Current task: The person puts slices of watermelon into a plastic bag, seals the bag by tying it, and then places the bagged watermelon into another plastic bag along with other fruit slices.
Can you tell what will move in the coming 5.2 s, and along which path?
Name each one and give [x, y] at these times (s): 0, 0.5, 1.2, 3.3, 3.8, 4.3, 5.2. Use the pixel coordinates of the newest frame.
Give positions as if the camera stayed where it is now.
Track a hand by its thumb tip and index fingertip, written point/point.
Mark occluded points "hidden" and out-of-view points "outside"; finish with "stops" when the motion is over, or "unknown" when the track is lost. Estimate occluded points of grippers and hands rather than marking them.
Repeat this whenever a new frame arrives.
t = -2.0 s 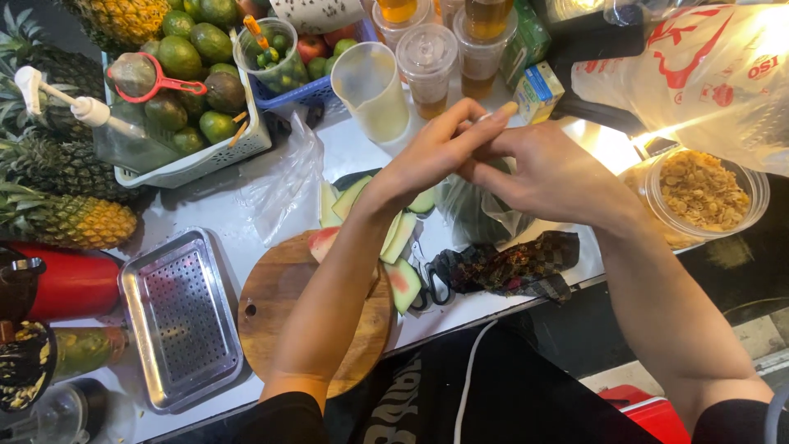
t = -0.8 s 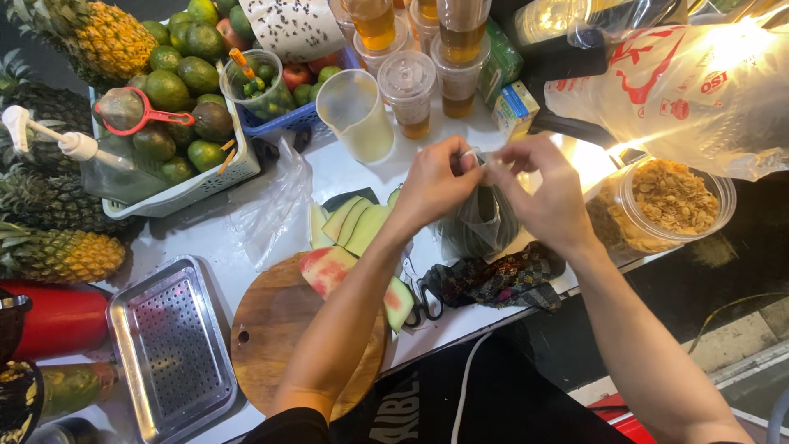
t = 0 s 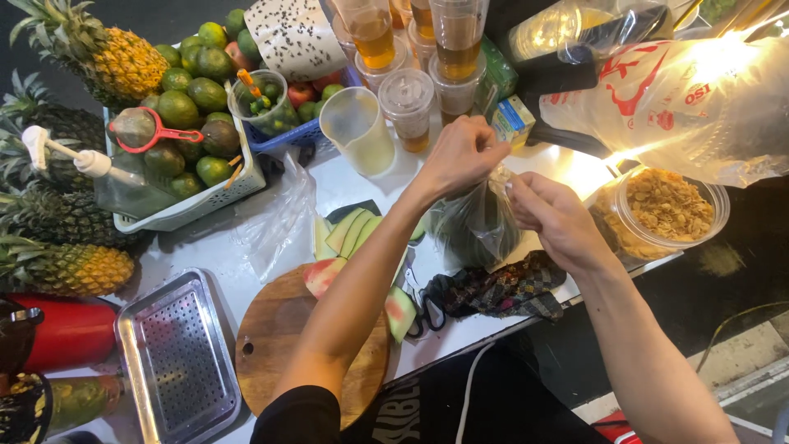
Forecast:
dark green watermelon in a clear bag: [475, 222] [478, 215] [479, 238] hidden hidden [470, 242] [477, 222]
left hand: [504, 147]/[478, 157] [449, 151]/[458, 161] [484, 176]/[481, 174] [482, 203]/[477, 202] [483, 200]/[482, 187] [480, 196]/[488, 180] [476, 185]/[480, 177]
right hand: [518, 184]/[508, 200] [528, 206]/[521, 216] [498, 189]/[492, 182] unknown

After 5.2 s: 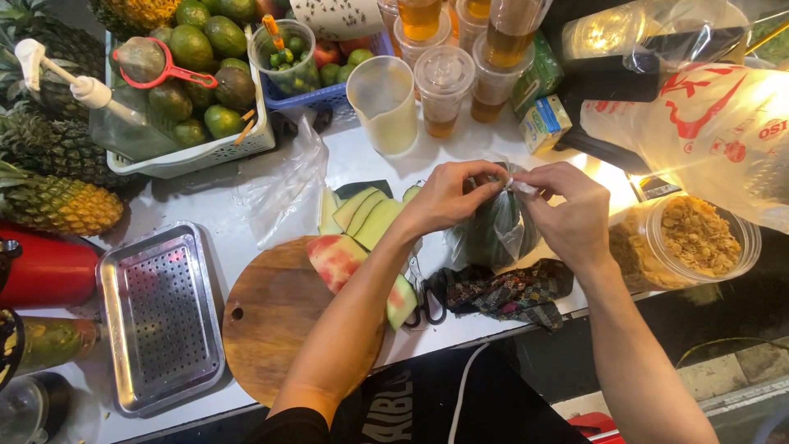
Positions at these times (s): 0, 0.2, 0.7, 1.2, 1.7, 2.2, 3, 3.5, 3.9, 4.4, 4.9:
left hand: [498, 187]/[503, 178] [495, 183]/[497, 175] [513, 202]/[523, 174] [511, 193]/[515, 180] [508, 198]/[515, 169] [500, 179]/[505, 174] [498, 190]/[502, 181] [497, 191]/[501, 180] [498, 190]/[503, 181] [504, 194]/[506, 178] [498, 172]/[501, 182]
right hand: [520, 185]/[524, 172] [517, 193]/[519, 180] [533, 189]/[531, 174] [533, 189]/[532, 174] [531, 184]/[529, 175] [525, 181]/[524, 169] [510, 187]/[517, 178] [516, 176]/[520, 186] [516, 182]/[521, 176] [536, 175]/[528, 176] [515, 191]/[515, 178]

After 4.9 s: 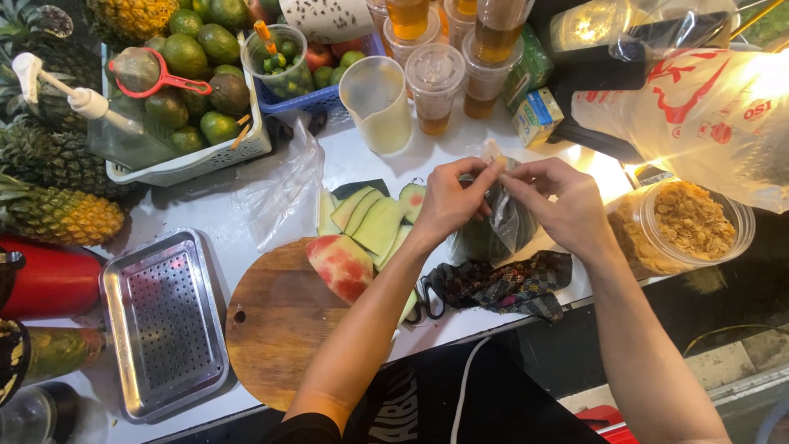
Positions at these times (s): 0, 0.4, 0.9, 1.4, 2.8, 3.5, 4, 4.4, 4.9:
left hand: [498, 167]/[501, 177] [494, 161]/[495, 180] [492, 157]/[493, 177] [494, 158]/[492, 173] [510, 179]/[517, 163] [495, 160]/[511, 145] [513, 180]/[528, 139] [515, 181]/[530, 128] [468, 176]/[482, 157]
right hand: [516, 185]/[515, 172] [507, 224]/[496, 192] [515, 231]/[503, 204] [537, 187]/[544, 182] [527, 174]/[517, 175] [540, 175]/[517, 192] [575, 114]/[546, 131] [565, 88]/[535, 106] [540, 146]/[522, 165]

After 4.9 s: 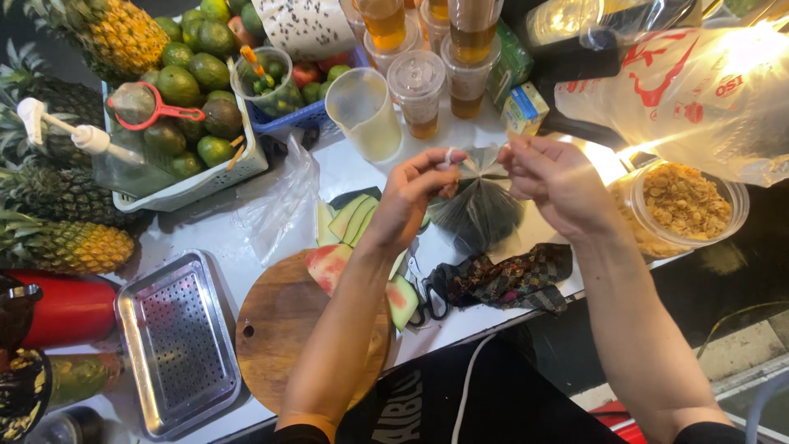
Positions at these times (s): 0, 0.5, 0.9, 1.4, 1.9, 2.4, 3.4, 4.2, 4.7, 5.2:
dark green watermelon in a clear bag: [477, 207] [478, 200] [483, 212] [486, 228] [488, 230] [486, 221] stops
left hand: [451, 178]/[463, 158] [413, 178]/[414, 190] [458, 190]/[462, 175] [488, 172]/[492, 163] [494, 170]/[493, 166] [462, 175]/[474, 160] [452, 177]/[472, 137] [460, 188]/[456, 171] [463, 202]/[474, 179] [469, 183]/[472, 174]
right hand: [518, 142]/[503, 162] [549, 152]/[545, 173] [545, 155]/[532, 163] [485, 169]/[494, 155] [502, 190]/[494, 180] [497, 173]/[491, 165] [489, 173]/[481, 171] [486, 179]/[484, 181] [489, 194]/[478, 172] [488, 191]/[482, 169]

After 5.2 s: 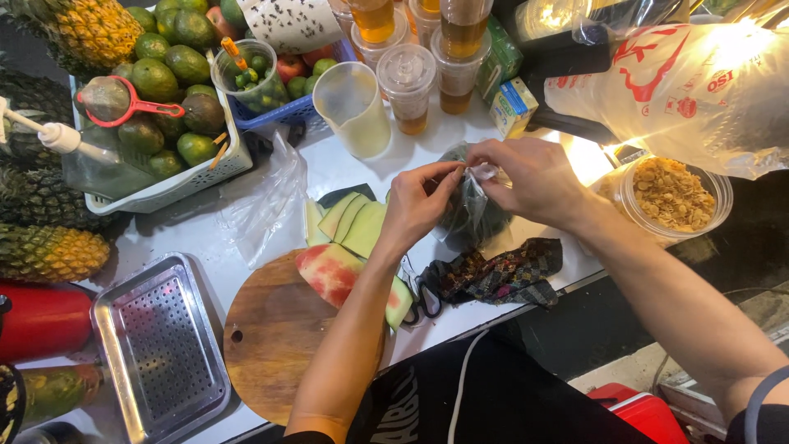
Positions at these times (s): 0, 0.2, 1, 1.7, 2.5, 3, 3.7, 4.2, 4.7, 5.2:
dark green watermelon in a clear bag: [475, 208] [470, 207] [481, 199] [483, 206] [501, 190] [505, 185] [482, 221] stops
empty clear plastic bag: [265, 203] [265, 203] [265, 203] [265, 203] [265, 203] [265, 203] [265, 203] [265, 203] [194, 229] [373, 263]
left hand: [460, 173]/[462, 163] [459, 171]/[466, 158] [467, 176]/[471, 165] [479, 182]/[481, 167] [466, 190]/[447, 165] [513, 161]/[514, 149] [331, 289]/[342, 273] [229, 382]/[260, 364] [223, 381]/[219, 362] [382, 373]/[364, 347]
right hand: [479, 180]/[473, 158] [476, 175]/[476, 162] [496, 169]/[504, 171] [495, 151]/[500, 182] [541, 91]/[542, 123] [529, 95]/[532, 126] [458, 180]/[460, 176] [267, 247]/[273, 237] [208, 231]/[217, 228] [421, 269]/[419, 256]

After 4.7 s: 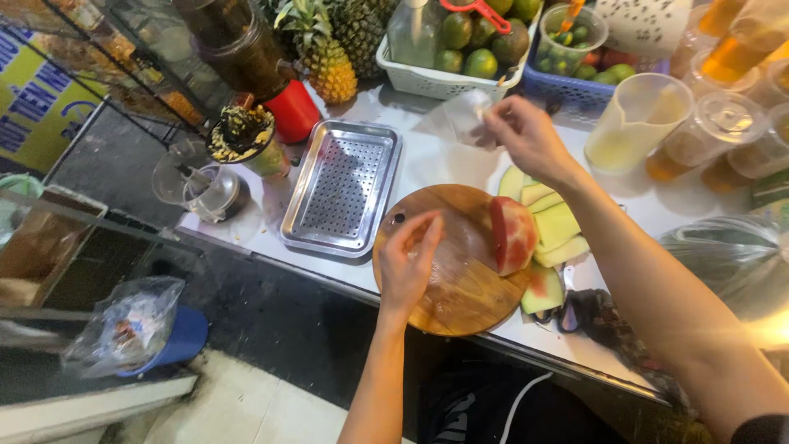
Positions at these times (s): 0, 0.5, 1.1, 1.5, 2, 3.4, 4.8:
empty clear plastic bag: [456, 120] [630, 230] [443, 415] [425, 315] [428, 291] [431, 299] [462, 356]
left hand: [440, 226]/[438, 214] [589, 314]/[573, 287] [385, 375]/[406, 337] [362, 290]/[387, 283] [384, 252]/[397, 255] [438, 280]/[443, 274] [486, 343]/[511, 328]
right hand: [486, 125]/[486, 128] [768, 250]/[757, 242] [507, 397]/[504, 387] [448, 283]/[456, 272] [442, 248]/[464, 214] [440, 297]/[459, 271] [551, 355]/[534, 289]

